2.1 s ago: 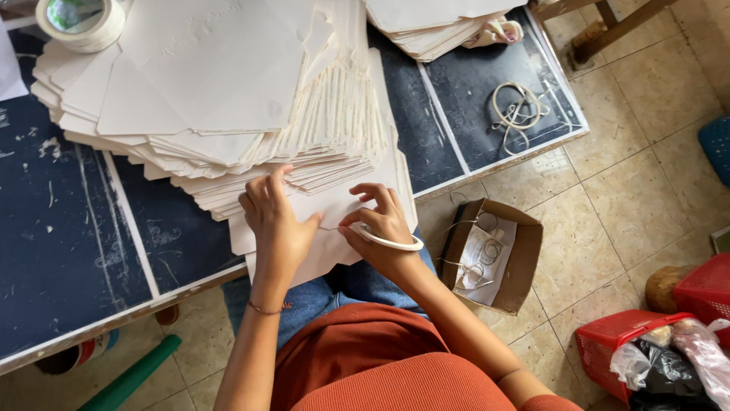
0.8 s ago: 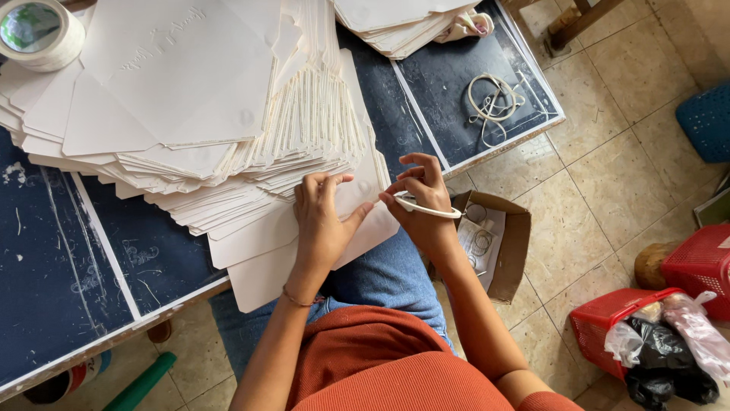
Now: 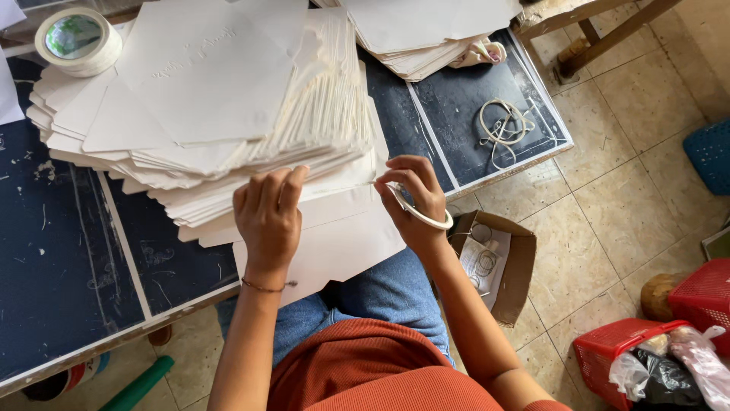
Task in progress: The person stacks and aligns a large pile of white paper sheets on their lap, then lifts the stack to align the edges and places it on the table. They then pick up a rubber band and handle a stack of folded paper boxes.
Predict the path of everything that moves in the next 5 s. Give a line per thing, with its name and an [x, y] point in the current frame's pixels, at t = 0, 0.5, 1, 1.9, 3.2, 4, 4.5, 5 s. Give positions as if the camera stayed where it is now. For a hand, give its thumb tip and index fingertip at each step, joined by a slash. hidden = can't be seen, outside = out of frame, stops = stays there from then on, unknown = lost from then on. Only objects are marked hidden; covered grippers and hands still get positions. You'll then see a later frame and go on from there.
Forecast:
thin white tape roll: [420, 210] [415, 207] [418, 232] [393, 230] [418, 217] [464, 257] [425, 233] [381, 251]
large pile of white die-cut paper sheets: [222, 114] [230, 122] [228, 124] [219, 127] [225, 125] [231, 131] [224, 127] [219, 122]
left hand: [283, 178]/[304, 167] [351, 203]/[332, 153] [361, 196]/[332, 153] [298, 231]/[259, 189] [357, 205]/[339, 178] [356, 269]/[357, 246] [316, 237]/[326, 216] [314, 247]/[289, 213]
right hand: [378, 182]/[381, 180] [376, 189]/[379, 188] [379, 202]/[380, 205] [343, 213]/[350, 207] [377, 196]/[380, 190] [426, 217]/[426, 216] [383, 213]/[402, 196] [333, 249]/[338, 242]

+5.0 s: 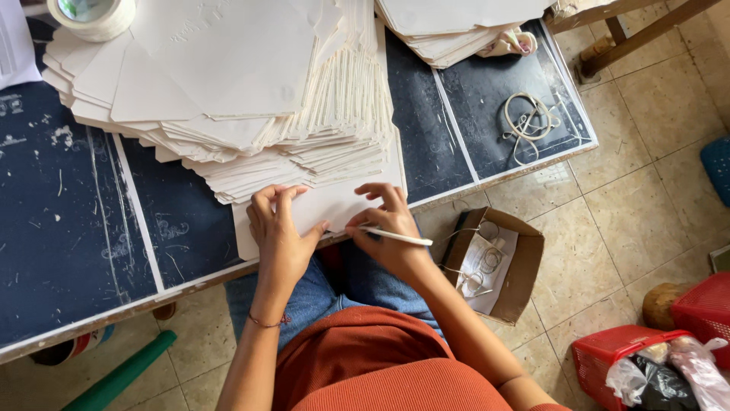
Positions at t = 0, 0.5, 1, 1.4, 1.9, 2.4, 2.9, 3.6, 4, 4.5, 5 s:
thin white tape roll: [396, 236] [400, 242] [441, 217] [444, 196] [432, 205] [436, 237] [386, 249] [447, 215] [447, 206] [442, 215] [415, 238]
left hand: [327, 228]/[303, 192] [332, 232]/[303, 191] [370, 219]/[346, 185] [309, 151]/[321, 150] [373, 194]/[353, 147] [364, 183]/[341, 146] [333, 234]/[299, 183] [392, 220]/[371, 181] [334, 159]/[336, 155] [380, 192]/[359, 149] [346, 201]/[326, 154]
right hand: [347, 231]/[353, 224] [356, 217]/[362, 212] [404, 202]/[414, 201] [399, 161]/[408, 166] [395, 188]/[398, 186] [389, 206]/[391, 200] [336, 230]/[340, 228] [402, 198]/[415, 197] [398, 169]/[411, 173] [401, 191]/[404, 190] [364, 222]/[370, 218]

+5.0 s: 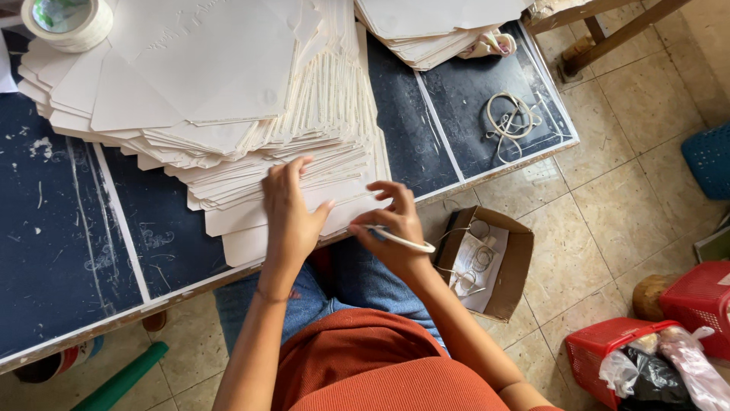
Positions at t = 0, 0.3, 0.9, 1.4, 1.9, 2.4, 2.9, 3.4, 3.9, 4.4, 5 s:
thin white tape roll: [401, 240] [377, 247] [433, 215] [435, 204] [422, 206] [428, 231] [377, 246] [434, 213] [440, 204] [425, 207] [412, 233]
left hand: [332, 205]/[311, 159] [320, 236]/[286, 189] [355, 222]/[319, 175] [302, 155]/[314, 140] [359, 195]/[337, 144] [355, 192]/[332, 149] [320, 236]/[282, 190] [338, 229]/[297, 177] [304, 163]/[308, 162] [361, 201]/[338, 147] [342, 197]/[318, 150]
right hand: [350, 226]/[356, 222] [326, 231]/[335, 228] [389, 203]/[402, 202] [386, 166]/[397, 168] [379, 188]/[384, 184] [386, 200]/[388, 198] [327, 232]/[334, 228] [390, 201]/[400, 201] [391, 165]/[401, 169] [381, 188]/[388, 178] [366, 218]/[370, 214]

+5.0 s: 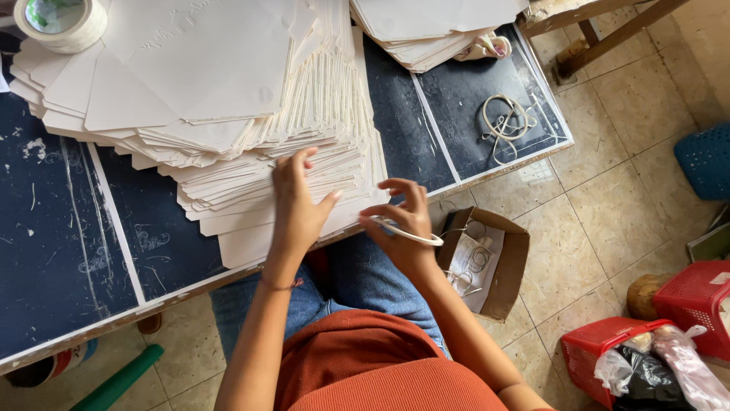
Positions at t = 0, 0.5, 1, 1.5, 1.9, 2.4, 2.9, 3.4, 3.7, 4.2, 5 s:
thin white tape roll: [407, 233] [383, 244] [426, 216] [420, 202] [417, 210] [386, 236] [402, 232] [428, 212] [431, 206] [423, 210] [374, 241]
left hand: [338, 197]/[313, 150] [318, 236]/[277, 186] [373, 222]/[349, 177] [313, 190]/[321, 157] [358, 198]/[330, 157] [318, 219]/[289, 171] [319, 235]/[281, 190] [378, 230]/[355, 184] [296, 161]/[302, 170] [364, 200]/[346, 170] [305, 236]/[280, 202]
right hand: [361, 218]/[365, 214] [340, 222]/[341, 218] [386, 198]/[395, 200] [379, 184]/[386, 183] [377, 191]/[379, 189] [339, 229]/[345, 223] [361, 213]/[367, 213] [384, 192]/[394, 193] [384, 171]/[394, 174] [383, 188]/[388, 187] [328, 230]/[332, 227]

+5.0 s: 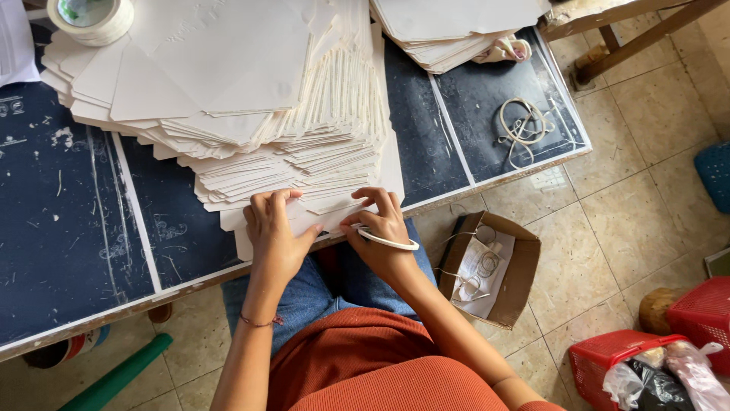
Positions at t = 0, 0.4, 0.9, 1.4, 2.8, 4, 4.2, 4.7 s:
thin white tape roll: [388, 240] [445, 216] [450, 208] [434, 206] [444, 219] [436, 209] [436, 217] [404, 242]
left hand: [319, 231]/[296, 197] [332, 234]/[302, 193] [363, 218]/[361, 187] [378, 203]/[360, 158] [332, 230]/[301, 184] [371, 197]/[358, 161] [380, 196]/[357, 159] [331, 222]/[310, 179]
right hand: [343, 227]/[347, 223] [402, 201]/[412, 201] [406, 184]/[416, 185] [394, 188]/[399, 186] [399, 202]/[410, 202] [396, 191]/[401, 189] [394, 193]/[400, 193] [351, 229]/[359, 223]

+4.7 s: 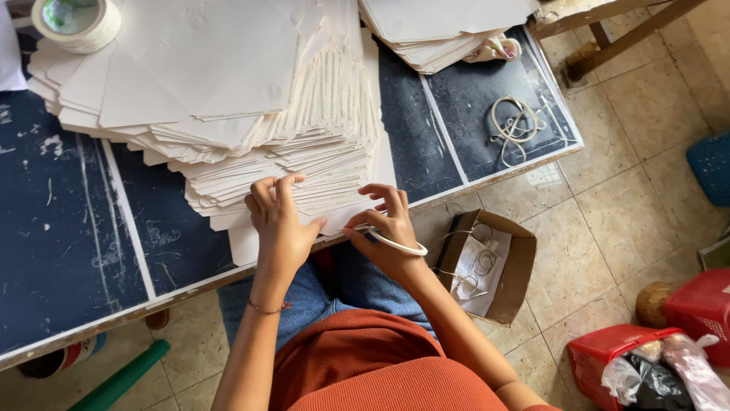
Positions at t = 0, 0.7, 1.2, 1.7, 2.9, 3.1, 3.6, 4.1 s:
thin white tape roll: [397, 243] [437, 215] [443, 205] [431, 213] [419, 191] [402, 234] [375, 217] [474, 81]
left hand: [324, 224]/[301, 182] [338, 232]/[311, 196] [312, 178]/[321, 178] [369, 202]/[356, 148] [379, 211]/[383, 216] [388, 267]/[393, 204] [335, 228]/[334, 197] [116, 59]/[75, 15]
right hand: [343, 231]/[351, 225] [395, 201]/[406, 201] [399, 172]/[408, 174] [388, 196]/[393, 188] [491, 142]/[392, 107] [446, 174]/[367, 153] [399, 205]/[391, 225] [434, 100]/[463, 73]

